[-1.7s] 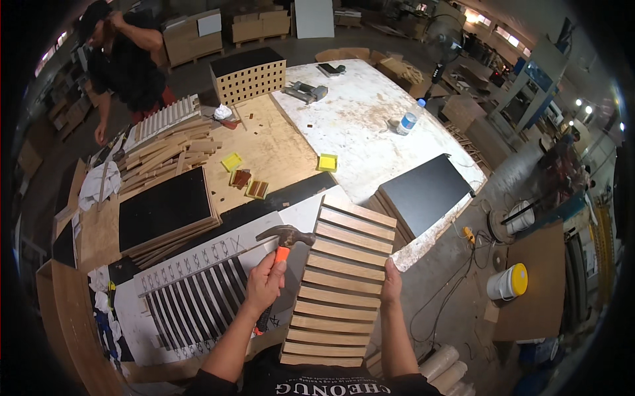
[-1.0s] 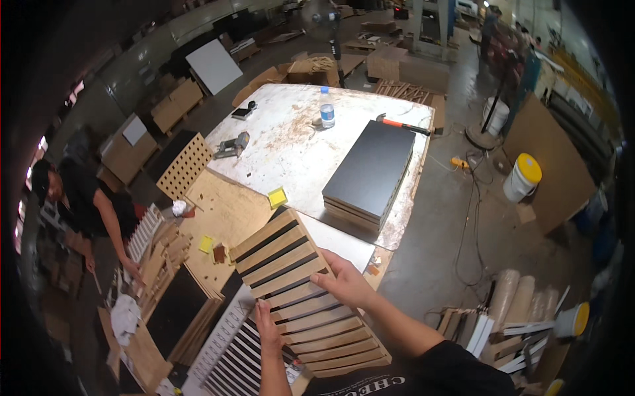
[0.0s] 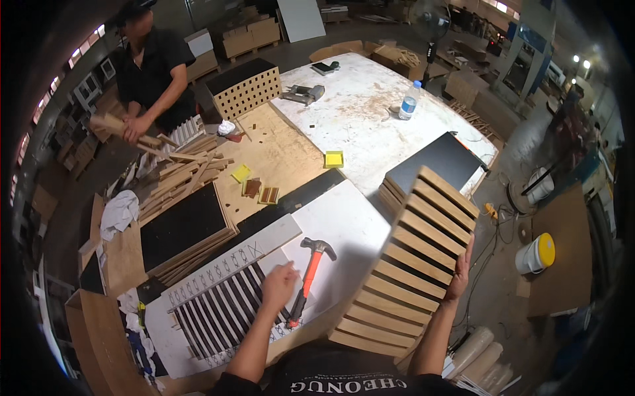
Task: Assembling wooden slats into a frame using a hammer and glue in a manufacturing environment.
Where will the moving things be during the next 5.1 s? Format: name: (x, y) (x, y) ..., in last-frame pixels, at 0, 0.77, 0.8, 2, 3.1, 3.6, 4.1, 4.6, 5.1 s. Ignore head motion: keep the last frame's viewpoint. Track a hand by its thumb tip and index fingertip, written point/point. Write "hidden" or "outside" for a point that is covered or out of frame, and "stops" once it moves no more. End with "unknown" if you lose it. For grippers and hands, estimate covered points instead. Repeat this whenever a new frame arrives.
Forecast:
slatted wooden panel: (412, 265) (387, 280) (387, 278) (384, 277) (388, 281) (390, 287) (386, 286) stops
claw hammer with orange handle: (313, 267) (320, 259) (321, 256) (320, 248) (313, 273) (303, 318) (293, 342) (300, 341) (273, 327)
left hand: (297, 273)/(292, 263) (322, 270)/(315, 247) (325, 268)/(317, 245) (329, 260)/(318, 236) (316, 280)/(307, 260) (304, 323)/(301, 309) (299, 346)/(295, 331) (299, 347)/(296, 333) (278, 331)/(269, 317)
right hand: (458, 254)/(465, 233) (424, 258)/(427, 237) (424, 257)/(427, 236) (422, 258)/(423, 238) (428, 260)/(429, 240) (430, 265)/(429, 247) stops

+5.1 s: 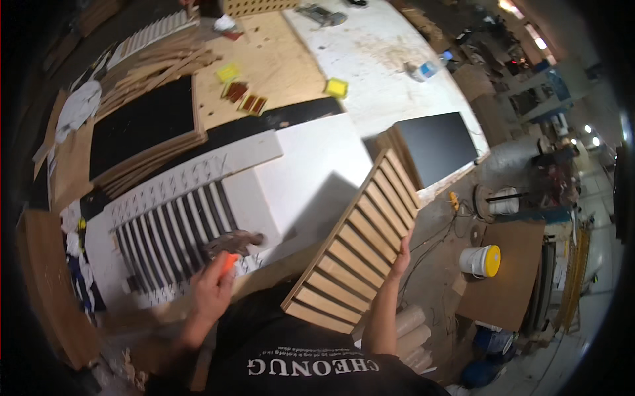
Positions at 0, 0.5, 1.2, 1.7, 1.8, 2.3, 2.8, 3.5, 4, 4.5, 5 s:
slatted wooden panel: (357, 247) (382, 209) (333, 163) (397, 180) (415, 177) (440, 151) (435, 144) stops
claw hammer with orange handle: (227, 264) (216, 238) (216, 238) (216, 238) (216, 238) (216, 238) (216, 238) (216, 238) (210, 241) (203, 303) (109, 287)
left hand: (235, 272)/(226, 252) (291, 241)/(290, 208) (210, 191)/(213, 160) (365, 225)/(344, 158) (378, 210)/(372, 157) (340, 137)/(327, 121) (368, 133)/(352, 123) (378, 141)/(362, 129) (205, 266)/(191, 256) (214, 315)/(208, 309) (120, 299)/(112, 296)
right hand: (408, 236)/(409, 217) (411, 190)/(420, 177) (359, 173)/(380, 158) (397, 169)/(385, 157) (404, 165)/(391, 152) (458, 161)/(466, 156) (450, 145)/(465, 151) (453, 154)/(451, 150) (412, 233)/(406, 231) (293, 241)/(289, 233) (263, 222)/(270, 198)

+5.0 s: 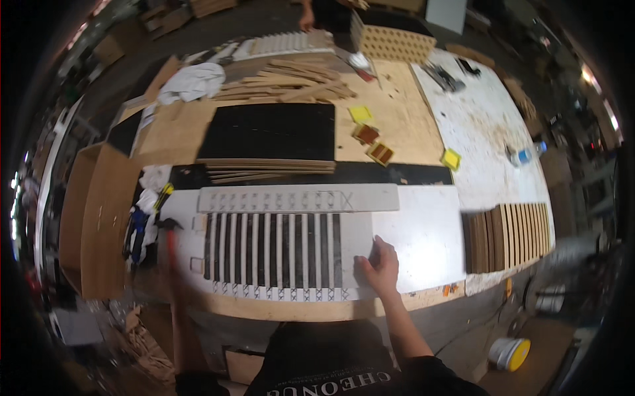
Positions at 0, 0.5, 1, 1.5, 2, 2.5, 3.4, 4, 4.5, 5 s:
left hand: (175, 263)/(168, 256) (208, 255)/(200, 251) (207, 258)/(199, 254) (323, 228)/(326, 188) (318, 222)/(326, 185) (314, 222)/(325, 182) (312, 221)/(322, 184) (317, 220)/(316, 183) (178, 264)/(165, 253) (173, 259)/(173, 257)
right hand: (363, 259)/(378, 240) (354, 261)/(377, 241) (352, 270)/(379, 246) (353, 301)/(370, 270) (353, 296)/(366, 277) (384, 221)/(395, 185) (382, 214)/(388, 185) (383, 193)/(386, 186) (322, 199)/(336, 185) (325, 183)/(341, 164)

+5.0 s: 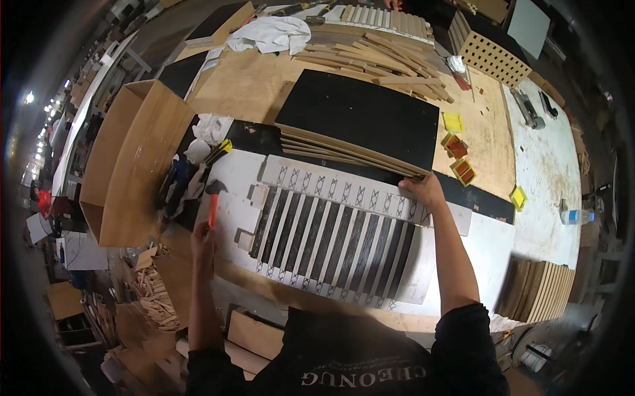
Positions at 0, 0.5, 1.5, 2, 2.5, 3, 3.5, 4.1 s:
claw hammer with orange handle: (212, 213) (298, 200) (446, 168) (440, 173) (443, 160) (439, 175) (435, 169) (445, 176)
left hand: (212, 228)/(212, 225) (295, 221)/(299, 215) (434, 164)/(436, 159) (432, 161)/(431, 158) (437, 158)/(432, 153) (430, 168)/(429, 164) (424, 165)/(423, 159) (432, 157)/(438, 154)
right hand: (399, 185)/(417, 168) (410, 191)/(422, 182) (449, 209)/(452, 203) (453, 208)/(451, 204) (453, 206)/(450, 203) (453, 207)/(450, 205) (448, 209)/(451, 206) (455, 214)/(454, 208)

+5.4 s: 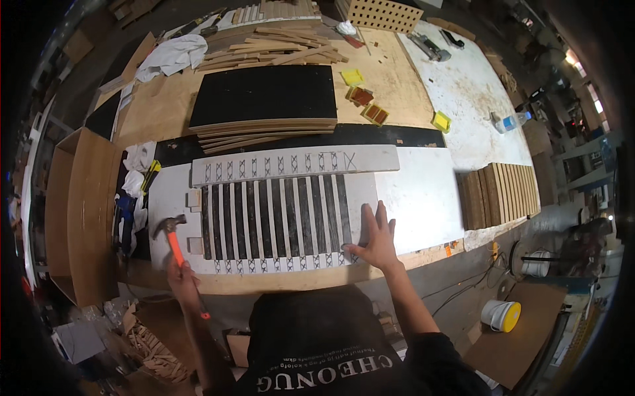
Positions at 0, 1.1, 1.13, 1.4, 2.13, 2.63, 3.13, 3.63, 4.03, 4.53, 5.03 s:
claw hammer with orange handle: (177, 251) (322, 281) (322, 282) (307, 286) (205, 315) (222, 298) (154, 240) (150, 247) stops
left hand: (183, 264)/(181, 253) (301, 282)/(312, 266) (301, 282)/(312, 266) (286, 290)/(297, 273) (209, 323)/(203, 307) (226, 309)/(220, 293) (173, 250)/(162, 237) (257, 272)/(247, 248) (171, 235)/(166, 213) (90, 242)/(87, 246) (63, 262)/(61, 255)
right hand: (348, 244)/(371, 205) (355, 248)/(378, 211) (355, 247)/(378, 210) (356, 247)/(378, 210) (354, 260)/(383, 236) (363, 255)/(387, 233) (347, 240)/(374, 216) (282, 274)/(279, 240) (276, 185)/(279, 173) (204, 213)/(205, 199) (66, 221)/(62, 207)

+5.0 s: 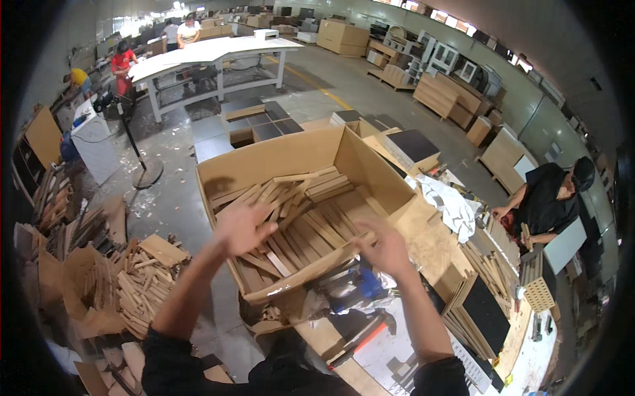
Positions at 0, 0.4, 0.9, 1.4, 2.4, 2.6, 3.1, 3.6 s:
bunch of wooden slats: hidden hidden hidden hidden (363, 232) (361, 230) (346, 232) (342, 236)
left hand: (279, 231)/(274, 213) (249, 224)/(244, 203) (261, 215)/(250, 196) (274, 205)/(260, 196) (254, 211)/(246, 197) (253, 212)/(246, 198) (252, 215)/(244, 200) (258, 217)/(248, 206)
right hand: (358, 240)/(364, 221) (369, 186)/(379, 192) (350, 212)/(362, 196) (317, 223)/(309, 212) (339, 227)/(349, 211) (338, 226)/(352, 205) (334, 236)/(338, 205) (337, 238)/(331, 212)

